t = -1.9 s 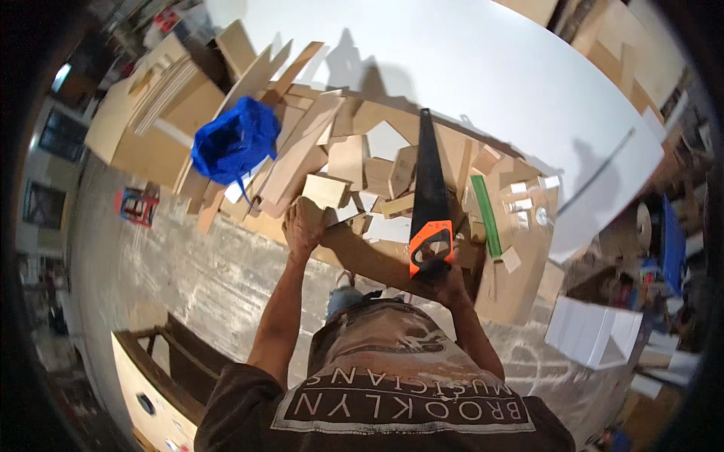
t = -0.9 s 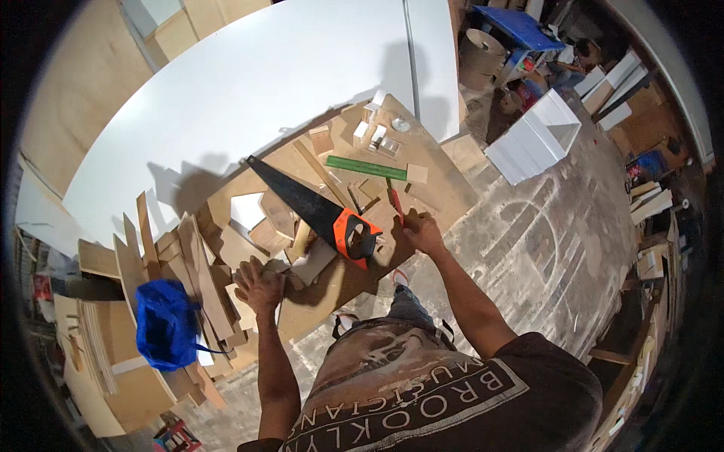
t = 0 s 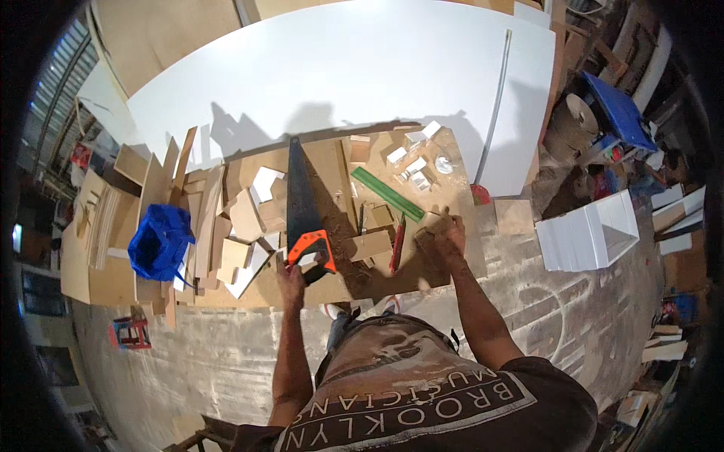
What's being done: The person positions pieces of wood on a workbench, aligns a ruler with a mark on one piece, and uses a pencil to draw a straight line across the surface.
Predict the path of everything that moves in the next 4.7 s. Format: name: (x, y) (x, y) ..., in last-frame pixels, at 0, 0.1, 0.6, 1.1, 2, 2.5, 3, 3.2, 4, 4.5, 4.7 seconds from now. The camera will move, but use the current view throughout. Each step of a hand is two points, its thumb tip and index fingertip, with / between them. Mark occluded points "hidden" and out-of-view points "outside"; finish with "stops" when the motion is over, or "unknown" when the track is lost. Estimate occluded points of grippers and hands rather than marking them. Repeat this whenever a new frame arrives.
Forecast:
hand saw with orange handle: (303, 215) (296, 213) (278, 218) stops
green ruler: (388, 194) (388, 194) (389, 182) (333, 201) stops
red utility knife: (398, 243) (398, 243) (398, 243) (382, 240) (356, 234) (346, 227) stops
small rectangular wood block: (371, 244) (371, 244) (371, 244) (374, 243) (313, 242) (312, 260) (335, 247) (355, 242) (390, 227) (377, 222) (367, 234)
left hand: (297, 267)/(295, 259) (284, 265)/(284, 258) (251, 273)/(245, 275) (290, 264)/(281, 255) (316, 249)/(317, 239) (313, 267)/(304, 262) (331, 264)/(330, 254) (347, 261)/(347, 249) unknown
right hand: (436, 227)/(442, 213) (427, 222)/(431, 206) (411, 207)/(412, 199) (395, 226)/(397, 219) (361, 245)/(359, 227) (389, 224)/(387, 202) (391, 251)/(399, 231) (384, 243)/(386, 220) (402, 233)/(408, 212) (398, 228)/(403, 209) (384, 239)/(389, 215)

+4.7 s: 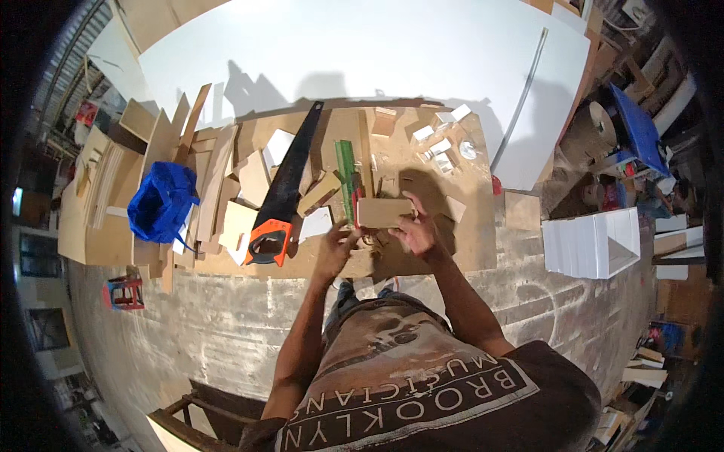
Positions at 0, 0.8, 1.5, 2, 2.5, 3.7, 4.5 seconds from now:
long plywood board: (216, 183) (216, 183) (212, 177) (196, 182) (340, 173) (299, 189) (287, 191)
small rectangular wood block: (384, 212) (364, 183) (338, 157) stops
left hand: (357, 232)/(349, 222) (293, 230)/(283, 224) (223, 229)/(211, 218) (203, 236)/(203, 230) (229, 199)/(228, 194) (246, 190)/(238, 185) (227, 196)/(214, 191)
right hand: (398, 218)/(405, 194) (383, 191)/(387, 187) (332, 195)/(340, 186) (306, 210)/(309, 204) (356, 182)/(353, 190) (308, 184)/(310, 181) (301, 203)/(307, 196)

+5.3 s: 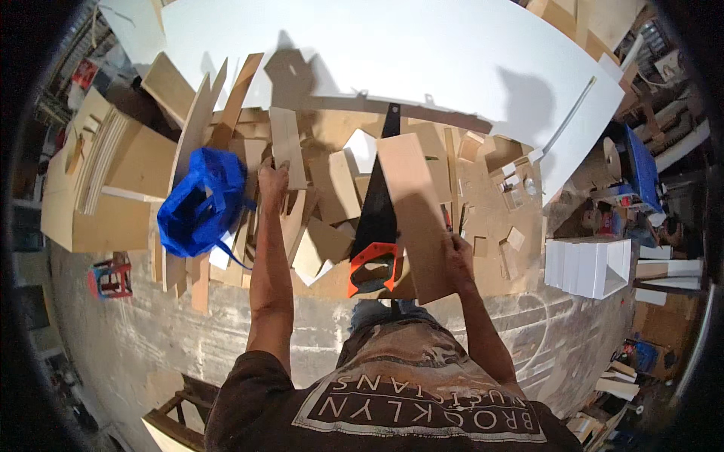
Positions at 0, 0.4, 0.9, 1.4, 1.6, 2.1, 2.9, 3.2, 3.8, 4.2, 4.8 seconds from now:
hand saw with orange handle: (378, 212) (378, 212) (378, 212) (378, 212) (378, 212) (378, 212) (378, 212) (378, 212) (378, 212) (396, 202) (403, 201)
long plywood board: (416, 217) (435, 220) (475, 231) (477, 245) (464, 241) (453, 243) (489, 257) (475, 247) (432, 254) (483, 232) (490, 225)
white rectangular offcut: (318, 271) (318, 271) (318, 271) (318, 271) (332, 245) (276, 226) (246, 202) (264, 220) stops
pale square plywood offcut: (320, 247) (321, 242) (300, 222) (294, 217) stops
left hand: (286, 163)/(279, 159) (308, 241)/(296, 220) (294, 241)/(290, 223) (285, 236)/(275, 230) (334, 258)/(324, 234) (285, 251)/(261, 227) (259, 211)/(232, 200) (322, 202)/(320, 197) (334, 230)/(336, 230) (358, 262)/(338, 251) (395, 279)/(374, 267)
right hand: (444, 236)/(442, 244) (455, 238)/(459, 234) (486, 254)/(490, 251) (485, 265)/(490, 263) (472, 262)/(477, 258) (463, 267)/(467, 269) (497, 286)/(496, 291) (489, 280)/(487, 289) (453, 269)/(455, 271) (484, 244)/(484, 246) (500, 202)/(514, 186)

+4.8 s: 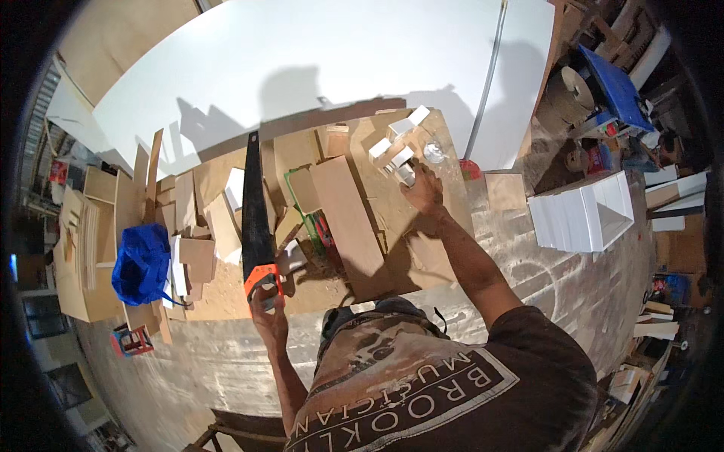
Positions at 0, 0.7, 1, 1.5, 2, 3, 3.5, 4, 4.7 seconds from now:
miniature white wooden cabinet: (405, 173) (396, 212) (400, 215) (394, 216) (395, 227) (415, 179) (408, 170) (420, 175) (416, 176)
left hand: (280, 296)/(263, 288) (386, 224)/(390, 198) (395, 229)/(396, 202) (381, 222)/(385, 211) (379, 227)/(388, 219) (349, 263)/(335, 245) (309, 290)/(298, 280) (296, 296)/(287, 286) (297, 301)/(288, 290)
right hand: (401, 185)/(415, 162) (399, 225)/(402, 195) (407, 230)/(409, 199) (406, 229)/(411, 199) (402, 246)/(403, 209) (424, 184)/(414, 166) (414, 178)/(409, 159) (428, 179)/(423, 165) (414, 182)/(422, 169)

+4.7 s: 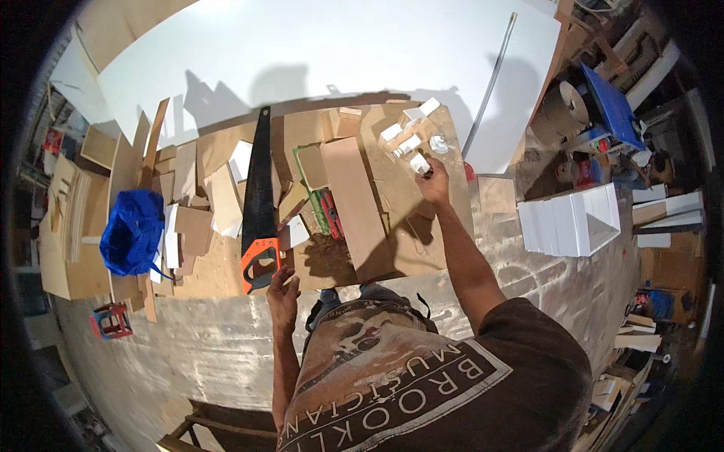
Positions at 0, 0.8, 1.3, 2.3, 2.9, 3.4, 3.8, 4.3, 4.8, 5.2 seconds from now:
hand saw with orange handle: (259, 203) (259, 203) (259, 203) (259, 203) (264, 202) (238, 209) (216, 214) stops
long plywood board: (356, 209) (356, 209) (356, 209) (364, 205) (368, 208) (348, 217) (328, 229) (316, 232) (331, 248) (352, 230)
left hand: (296, 278)/(287, 267) (302, 279)/(291, 269) (308, 279)/(296, 269) (334, 249)/(329, 241) (258, 269)/(257, 271) (225, 272)/(232, 280) (214, 270)/(221, 279) (217, 261)/(210, 257) (224, 246)/(208, 236) (230, 252)/(215, 244)
right hand: (418, 171)/(426, 159) (403, 173)/(420, 163) (414, 175)/(426, 163) (363, 236)/(378, 204) (405, 235)/(401, 230) (391, 242)/(390, 235) (373, 238)/(354, 237) (361, 256)/(364, 242) (382, 273)/(383, 268) (400, 246)/(399, 249)

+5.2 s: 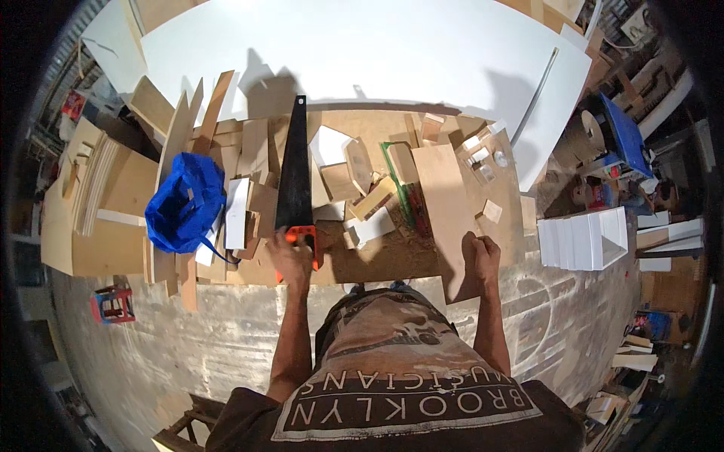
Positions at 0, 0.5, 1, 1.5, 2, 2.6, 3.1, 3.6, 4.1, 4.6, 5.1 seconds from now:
long plywood board: (449, 220) (466, 228) (454, 221) (449, 197) (510, 210) (477, 197) (348, 206) (354, 205) (388, 202) (416, 210) (430, 221)
yellowish sanding block: (373, 199) (380, 196) (324, 152) stops
flat white notched panel: (372, 227) (372, 227) (372, 227) (337, 209) (351, 205) (345, 203) (345, 203) (345, 203) (345, 203) (345, 203) hidden
left hand: (303, 237)/(287, 227) (371, 211)/(358, 195) (351, 206)/(336, 190) (339, 228)/(321, 206) (352, 225)/(336, 201) (424, 212)/(418, 213) (334, 212)/(336, 211) (336, 210)/(341, 214) (359, 209)/(365, 209) (330, 226)/(336, 215) (346, 212)/(349, 200)
right hand: (476, 240)/(472, 244) (490, 252)/(486, 256) (481, 242)/(478, 245) (477, 217)/(475, 222) (519, 234)/(518, 236) (501, 223)/(497, 223) (430, 237)/(434, 230) (442, 205)/(445, 196) (416, 158)/(424, 133) (487, 188)/(491, 179) (501, 227)/(505, 221)

